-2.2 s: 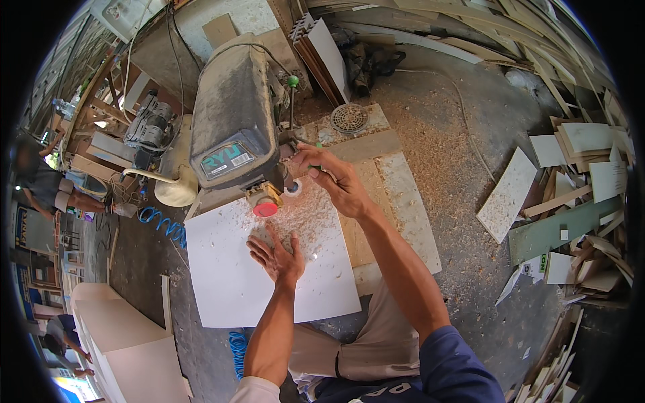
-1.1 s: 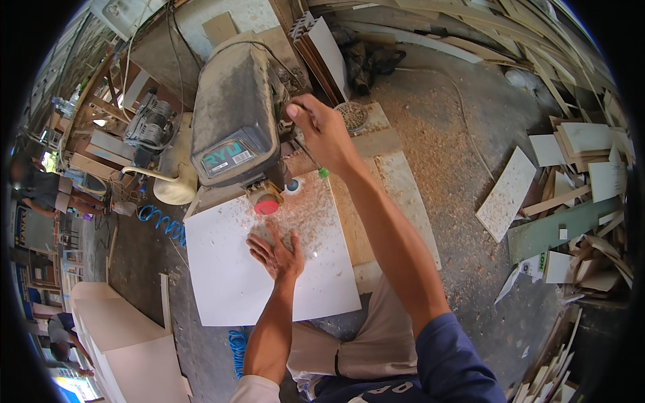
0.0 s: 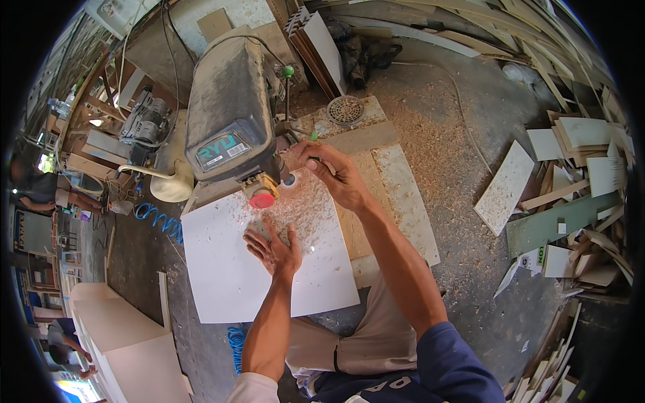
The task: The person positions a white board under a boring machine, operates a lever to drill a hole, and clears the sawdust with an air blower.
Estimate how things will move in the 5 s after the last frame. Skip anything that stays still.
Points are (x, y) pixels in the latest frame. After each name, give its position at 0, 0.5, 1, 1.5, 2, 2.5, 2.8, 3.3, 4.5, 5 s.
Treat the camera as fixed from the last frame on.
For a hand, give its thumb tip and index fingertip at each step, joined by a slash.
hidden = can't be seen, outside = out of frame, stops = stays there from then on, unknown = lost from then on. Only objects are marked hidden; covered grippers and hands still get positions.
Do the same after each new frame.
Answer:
white laminated board: hidden hidden hidden hidden (267, 248) (271, 236) (277, 240) (297, 245) (342, 252) (341, 249)
drill press feed lever with green knobs: (289, 131) (290, 130) (293, 127) (298, 133) (292, 125) (297, 120) (301, 121) (313, 117) (317, 131) (320, 129)
right hand: (307, 164)/(301, 159) (307, 165)/(303, 157) (291, 120)/(293, 116) (298, 113)/(307, 140) (310, 146)/(317, 160) (305, 141)/(312, 142) (294, 161)/(313, 136) (318, 130)/(319, 134) (311, 133)/(325, 149) (314, 127)/(323, 142)

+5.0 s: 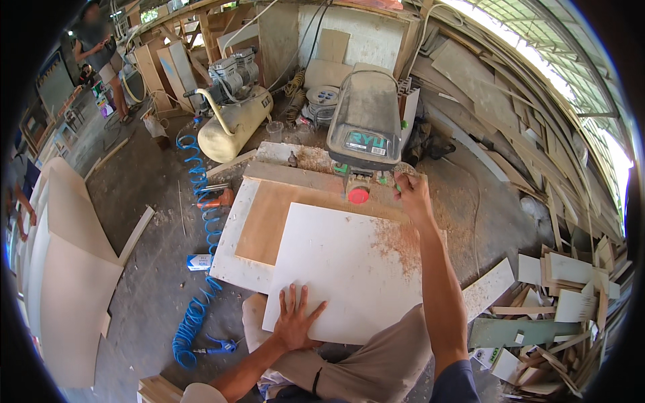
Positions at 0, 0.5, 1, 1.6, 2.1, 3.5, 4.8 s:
white laminated board: (353, 275) (368, 262) (373, 260) (368, 259) (369, 255) (358, 255) (377, 260)
drill press feed lever with green knobs: (397, 175) (401, 177) (401, 177) (398, 181) (395, 183) (392, 195) (390, 184)
left hand: (321, 343)/(327, 303) (339, 328)/(345, 294) (343, 325)/(351, 290) (343, 324)/(352, 288) (363, 266)/(355, 239) (349, 258)/(308, 237) (343, 254)/(321, 235)
right hand: (396, 172)/(392, 186) (397, 173)/(392, 180) (398, 178)/(395, 186) (401, 179)/(395, 183) (397, 190)/(394, 186) (394, 196)/(389, 189) (386, 183)/(380, 180)

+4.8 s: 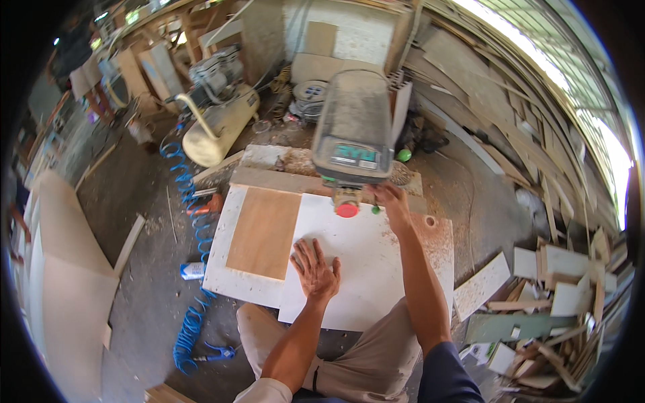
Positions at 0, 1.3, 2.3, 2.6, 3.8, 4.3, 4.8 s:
drill press feed lever with green knobs: (381, 187) (376, 169) stops
right hand: (376, 187)/(371, 183) (395, 130)/(385, 138) (392, 132)/(378, 139) stops

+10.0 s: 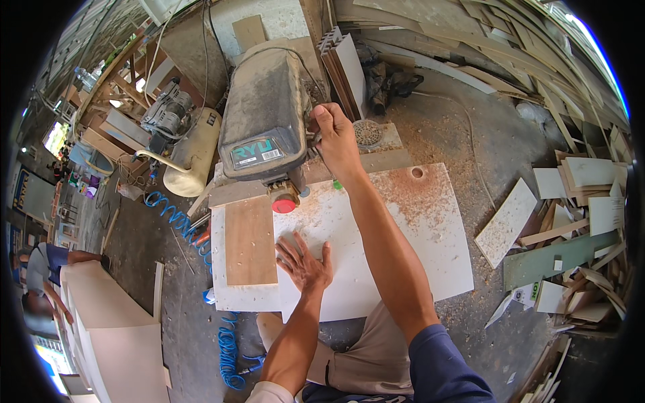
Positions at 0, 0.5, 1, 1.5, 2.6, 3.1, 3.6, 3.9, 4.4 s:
right hand: (318, 107)/(312, 117) (318, 107)/(313, 120) (319, 108)/(313, 121) (319, 109)/(312, 122) (319, 113)/(311, 123) (319, 116)/(311, 124) (319, 119)/(312, 126) (319, 121)/(313, 128) (319, 124)/(314, 130)

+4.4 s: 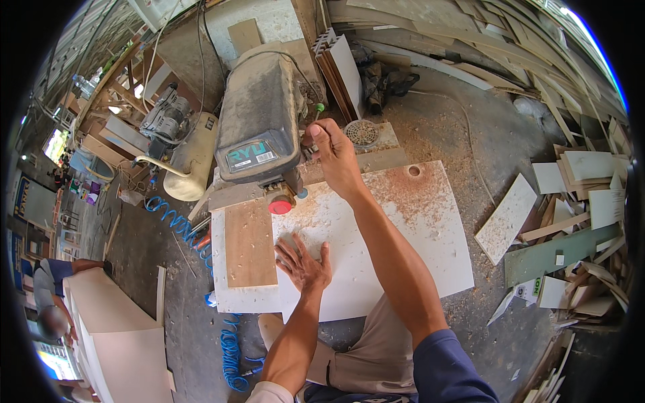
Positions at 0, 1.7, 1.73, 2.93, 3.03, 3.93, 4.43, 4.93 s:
right hand: (313, 126)/(308, 132) (315, 136)/(309, 139) (314, 136)/(309, 139) (317, 146)/(310, 151) (318, 147)/(310, 151) (320, 152)/(311, 155) (322, 156)/(312, 156) (321, 159)/(313, 159)

